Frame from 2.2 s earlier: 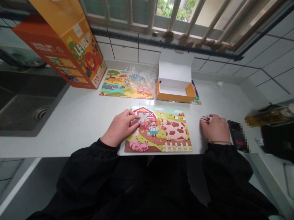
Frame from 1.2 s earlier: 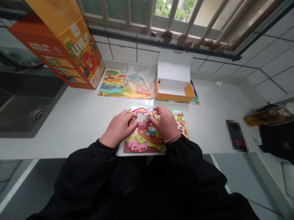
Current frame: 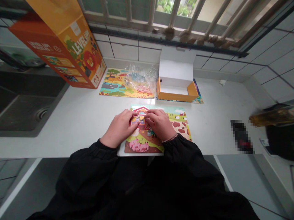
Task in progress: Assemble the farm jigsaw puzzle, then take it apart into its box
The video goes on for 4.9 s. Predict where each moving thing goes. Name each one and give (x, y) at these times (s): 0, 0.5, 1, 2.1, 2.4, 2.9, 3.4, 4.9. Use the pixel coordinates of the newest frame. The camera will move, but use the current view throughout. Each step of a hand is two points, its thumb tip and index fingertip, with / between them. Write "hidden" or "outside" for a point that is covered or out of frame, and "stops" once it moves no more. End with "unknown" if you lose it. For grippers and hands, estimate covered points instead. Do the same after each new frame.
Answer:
left hand: (138, 122)/(137, 119) (138, 122)/(138, 119) (137, 120)/(138, 120) (148, 129)/(145, 116) (149, 131)/(147, 119) (156, 135)/(149, 119) (153, 140)/(151, 123) (144, 134)/(144, 118)
right hand: (147, 119)/(145, 118) (146, 119)/(143, 119) (148, 118)/(145, 116) (165, 125)/(170, 113) (173, 131)/(177, 119) (168, 133)/(173, 120) (163, 141)/(167, 124) (154, 134)/(157, 119)

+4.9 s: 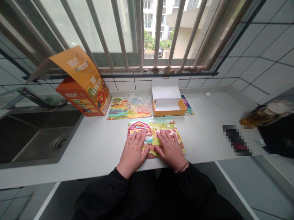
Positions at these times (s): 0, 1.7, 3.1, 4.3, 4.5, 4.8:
farm jigsaw puzzle: (154, 137) (154, 137) (145, 129) stops
left hand: (147, 148)/(146, 134) (139, 156)/(142, 143) (133, 120)/(132, 118) stops
right hand: (156, 147)/(157, 134) (170, 141)/(176, 133) (166, 118)/(163, 116) (162, 117)/(161, 117) stops

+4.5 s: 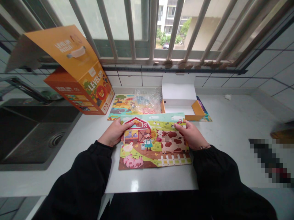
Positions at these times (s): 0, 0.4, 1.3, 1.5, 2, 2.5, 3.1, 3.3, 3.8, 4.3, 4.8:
tractor corner puzzle pieces: hidden hidden hidden hidden (179, 122) (180, 124) (176, 127) (174, 129) (179, 127) (185, 124) (186, 122)
right hand: (173, 124)/(172, 122) (173, 124)/(173, 122) (174, 124)/(174, 121) (175, 123)/(174, 120) (171, 126)/(171, 123) (173, 126)/(172, 123) (168, 131)/(169, 120) (167, 133)/(166, 125) (169, 127)/(171, 127) (174, 121)/(177, 123) (180, 117)/(183, 121)

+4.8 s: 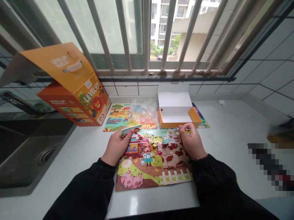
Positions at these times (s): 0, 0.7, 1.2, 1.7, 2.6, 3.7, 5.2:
tractor corner puzzle pieces: (185, 131) (170, 139) (167, 141) (169, 141) (172, 133) (155, 131) hidden
barn roof puzzle pieces: (131, 130) (134, 137) (137, 138) (135, 131) (145, 136) (148, 133) hidden
left hand: (134, 130)/(134, 131) (140, 136)/(138, 136) (141, 138)/(142, 136) (138, 128)/(139, 127) (149, 136)/(150, 134) (145, 129)/(145, 121) (148, 142)/(146, 135)
right hand: (179, 126)/(182, 129) (167, 137)/(168, 134) (165, 144)/(165, 137) (169, 136)/(170, 140) (171, 133)/(174, 133) (150, 136)/(154, 136) (157, 139)/(155, 130)

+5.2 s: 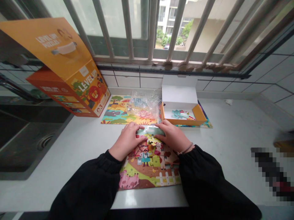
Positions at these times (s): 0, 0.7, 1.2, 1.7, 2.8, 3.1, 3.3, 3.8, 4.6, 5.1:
blue sky puzzle piece: (151, 130) (160, 124) (170, 115) hidden hidden hidden hidden hidden hidden hidden
green and yellow puzzle piece bunch: (153, 142) (153, 142) (153, 142) (152, 144) (155, 126) (158, 123) (153, 127) (152, 124) (149, 126) (152, 130)
left hand: (146, 138)/(145, 130) (146, 137)/(143, 133) (154, 155)/(153, 136) (149, 158)/(152, 140) (152, 136)/(148, 129) (154, 139)/(151, 127) (149, 128)/(147, 132) (147, 128)/(144, 133) (156, 134)/(152, 133) (153, 132)/(152, 131)
right hand: (156, 136)/(154, 126) (160, 125)/(160, 126) (161, 129)/(161, 122) unknown

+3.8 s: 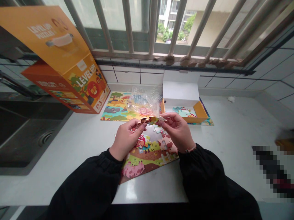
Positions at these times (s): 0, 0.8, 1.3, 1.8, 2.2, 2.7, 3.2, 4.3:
green and yellow puzzle piece bunch: (152, 121) (149, 123) (152, 127) (154, 129) (155, 127) (176, 110) stops
left hand: (147, 125)/(144, 130) (156, 131)/(152, 130) (153, 129)/(152, 128) (156, 135)/(156, 129) (153, 131)/(148, 122) (149, 149)/(148, 135) (149, 147)/(147, 135) (148, 142)/(147, 132)
right hand: (159, 123)/(161, 119) (155, 129)/(153, 124) (159, 125)/(155, 121) (156, 124)/(155, 119) (158, 123)/(158, 122) (175, 113)/(180, 108) (153, 136)/(150, 131) (153, 132)/(151, 131)

